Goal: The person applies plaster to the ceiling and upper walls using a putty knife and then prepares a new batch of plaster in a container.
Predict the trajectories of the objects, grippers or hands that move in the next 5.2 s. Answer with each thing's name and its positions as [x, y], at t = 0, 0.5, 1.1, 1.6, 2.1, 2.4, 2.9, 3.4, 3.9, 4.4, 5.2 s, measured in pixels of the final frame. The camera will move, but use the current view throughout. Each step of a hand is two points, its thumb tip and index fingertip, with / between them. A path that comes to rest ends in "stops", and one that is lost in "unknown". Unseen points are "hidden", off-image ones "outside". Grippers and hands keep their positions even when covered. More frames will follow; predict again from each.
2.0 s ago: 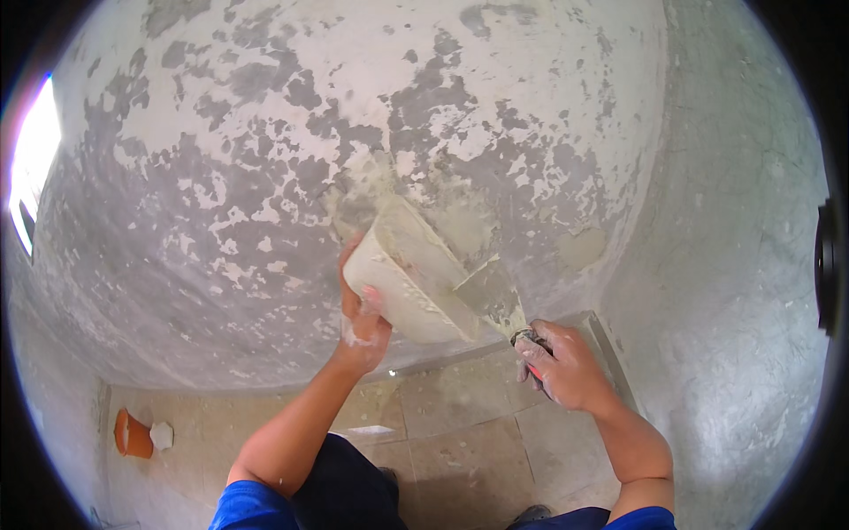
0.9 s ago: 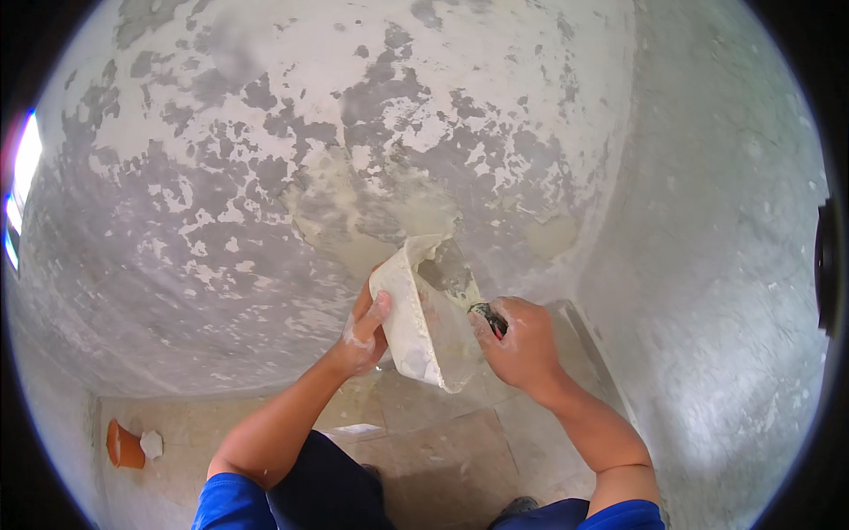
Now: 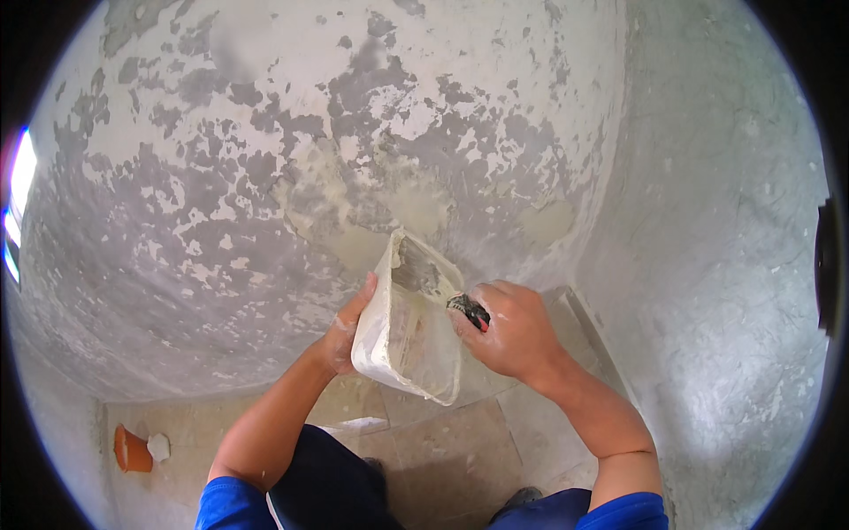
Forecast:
white plastic container: [409, 318] [394, 317] [385, 315] [393, 316] [384, 316] [386, 312] [383, 307] [376, 313] [382, 322] [387, 320] [385, 310]
putty knife with red and black handle: [448, 297] [434, 306] [447, 328] [401, 345] [400, 341] [416, 337] [422, 339] [393, 342] [393, 346] [403, 362] [524, 187]
left hand: [368, 271]/[417, 292] [358, 277]/[393, 297] [329, 265]/[385, 265] [335, 262]/[389, 273] [333, 260]/[387, 266] [317, 258]/[384, 261] [313, 263]/[381, 265] [315, 258]/[377, 264] [346, 267]/[394, 283] [360, 267]/[392, 277] [353, 273]/[389, 277]
right hand: [459, 315]/[477, 314] [451, 325]/[467, 320] [471, 339]/[483, 334] [427, 379]/[422, 345] [422, 358]/[421, 344] [441, 350]/[438, 332] [441, 354]/[443, 332] [413, 357]/[424, 342] [409, 358]/[418, 345] [422, 373]/[434, 359] [551, 206]/[518, 207]

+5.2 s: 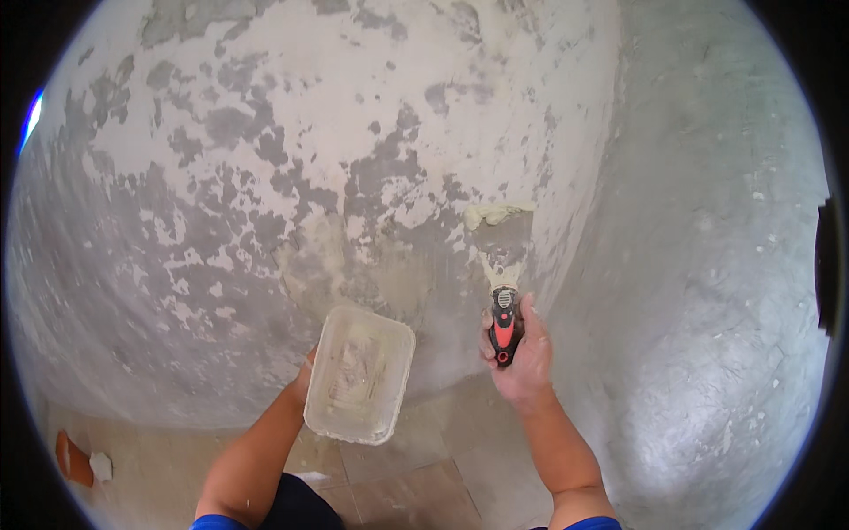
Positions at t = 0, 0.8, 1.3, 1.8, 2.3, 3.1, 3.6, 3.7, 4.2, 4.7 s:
white plastic container: [359, 375] [309, 332] [94, 150] [169, 55] [101, 81] hidden [105, 92] [107, 82] [54, 119] [102, 61]
putty knife with red and black handle: [503, 281] [517, 72] [388, 45] [548, 56] outside outside outside outside outside outside
left hand: [332, 338]/[365, 345] [268, 286]/[301, 286] [114, 111]/[149, 130] [151, 37]/[185, 58] [96, 61]/[115, 73] unknown
right hand: [524, 299]/[495, 297] [509, 82]/[513, 88] [339, 47]/[392, 52] [537, 47]/[538, 68] outside outside/[439, 1] outside outside outside outside

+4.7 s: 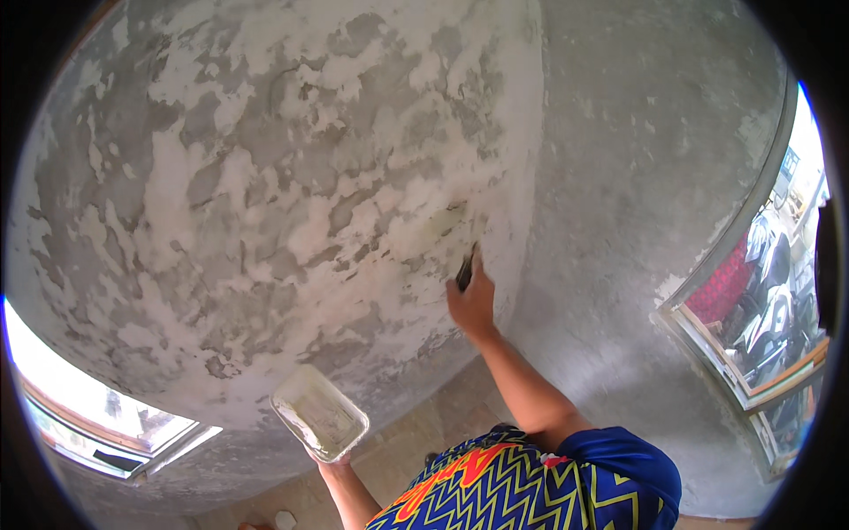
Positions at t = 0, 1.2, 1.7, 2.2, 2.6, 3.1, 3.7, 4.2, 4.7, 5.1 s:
white plastic container: [320, 413] [319, 423] [317, 410] [337, 390] [367, 370] [353, 362] [345, 363] [342, 356] [324, 336] [332, 323]
putty knife with red and black handle: [471, 252] [412, 279] [466, 251] [408, 348] [458, 315] [452, 349] [398, 347] [411, 349] [378, 369] [379, 377]
left hand: [300, 420]/[305, 399] [298, 430]/[303, 408] [297, 418]/[306, 397] [313, 398]/[327, 380] [319, 366]/[344, 342] [287, 365]/[326, 329] [272, 363]/[313, 327] [283, 363]/[317, 320] [268, 340]/[284, 308] [283, 329]/[303, 300]
right hand: [448, 284]/[472, 249] [395, 310]/[416, 274] [440, 282]/[463, 253] [413, 377]/[412, 341] [465, 347]/[457, 311] [474, 380]/[447, 350] [428, 363]/[409, 338] [429, 361]/[430, 345] [389, 381]/[397, 382] [389, 380]/[396, 405]

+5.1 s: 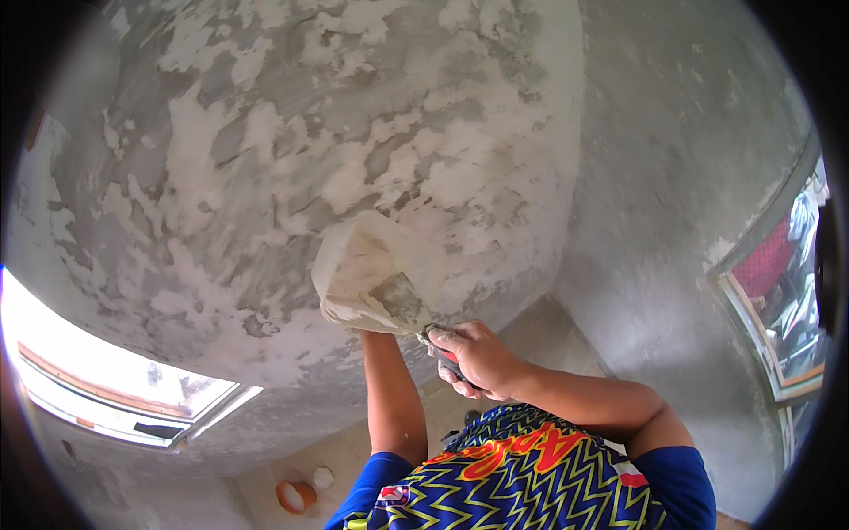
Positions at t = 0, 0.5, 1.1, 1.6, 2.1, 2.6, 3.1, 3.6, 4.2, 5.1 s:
white plastic container: [375, 274] [440, 261] [466, 264] [456, 239] [488, 179] [500, 177] [504, 176] [515, 154] [515, 162] [521, 191]
putty knife with red and black handle: [422, 329] [448, 316] [559, 242] [613, 175] [590, 22] [526, 28] [585, 5] outside outside [531, 36]
left hand: [324, 283]/[345, 253] [383, 268]/[409, 246] [406, 265]/[442, 236] [389, 233]/[430, 207] [421, 178]/[445, 155] [442, 178]/[454, 155] [448, 176]/[460, 156] [457, 150]/[481, 130] [455, 146]/[491, 131] [460, 170]/[499, 156]
right hand: [432, 332]/[439, 359] [461, 312]/[453, 339] [576, 263]/[549, 281] [632, 196]/[594, 185] [584, 38]/[591, 18] [537, 59]/[536, 25] [591, 30]/[593, 8] [630, 1]/outside outside [541, 55]/[545, 58]

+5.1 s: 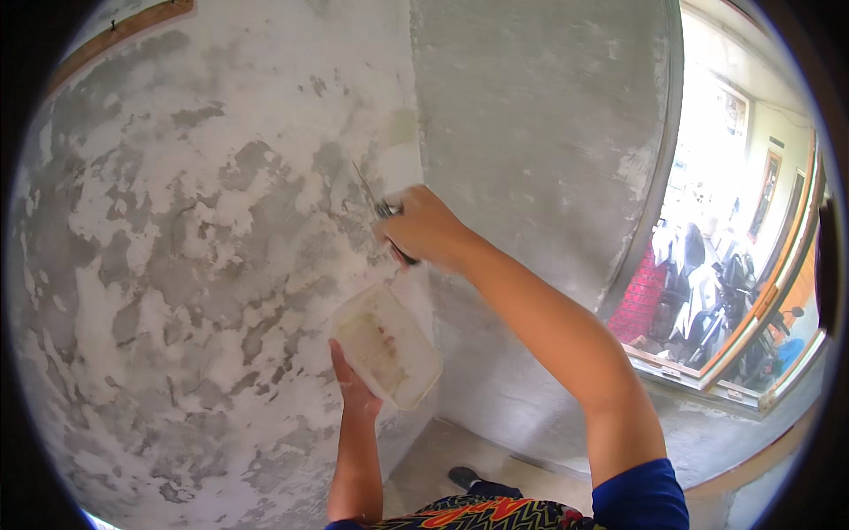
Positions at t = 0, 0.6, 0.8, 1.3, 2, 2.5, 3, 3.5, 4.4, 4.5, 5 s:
white plastic container: [385, 346] [423, 357] [412, 357] [370, 349] [435, 368] [508, 402] [503, 421] [449, 423] [356, 454] [343, 457] [337, 437]
putty knife with red and black handle: [379, 208] [501, 253] [489, 244] [445, 149] [423, 309] [559, 438] [559, 452] [513, 459] [430, 487] [409, 477] [383, 488]
left hand: [328, 338]/[360, 317] [359, 336]/[400, 318] [347, 339]/[392, 319] [307, 334]/[350, 315] [383, 342]/[421, 326] [454, 377]/[497, 368] [443, 397]/[494, 386] [384, 411]/[436, 392] [289, 446]/[323, 407] [281, 454]/[314, 412] [286, 454]/[310, 404]
right hand: [388, 227]/[392, 227] [505, 269]/[495, 264] [493, 257]/[484, 254] [444, 158]/[446, 164] [436, 342]/[439, 326] [554, 457]/[565, 432] [554, 473]/[567, 452] [506, 473]/[519, 451] [447, 505]/[446, 489] [428, 499]/[428, 480] [400, 503]/[397, 502]

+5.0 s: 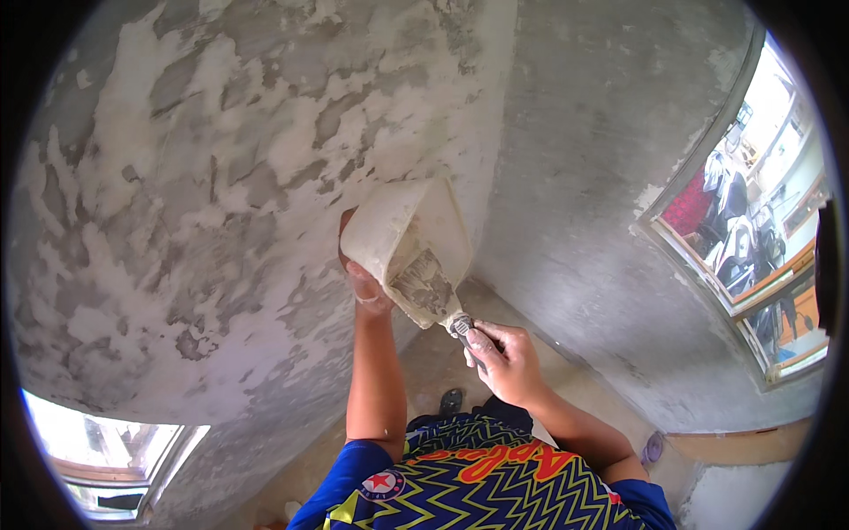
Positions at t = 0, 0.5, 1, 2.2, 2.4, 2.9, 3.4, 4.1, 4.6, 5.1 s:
white plastic container: [407, 252] [486, 261] [476, 268] [466, 225] [460, 235] [441, 235] [427, 224] [342, 312] [317, 328] [328, 302]
putty knife with red and black handle: [454, 318] [499, 320] [517, 301] [483, 230] [478, 232] [472, 218] [481, 113] [401, 116] [383, 83] [428, 116]
left hand: [346, 268]/[374, 217] [428, 254]/[457, 231] [419, 256]/[456, 236] [422, 221]/[419, 192] [437, 230]/[415, 213] [394, 240]/[396, 217] [366, 240]/[376, 211] [272, 357]/[285, 295] [251, 364]/[262, 311] [258, 330]/[277, 282]
right hand: [472, 337]/[465, 338] [518, 329]/[495, 340] [534, 313]/[514, 320] [497, 236]/[498, 254] [491, 237]/[497, 252] [487, 225]/[492, 237] [498, 125]/[481, 125] [401, 138]/[411, 99] [379, 110]/[392, 58] [437, 152]/[434, 110]

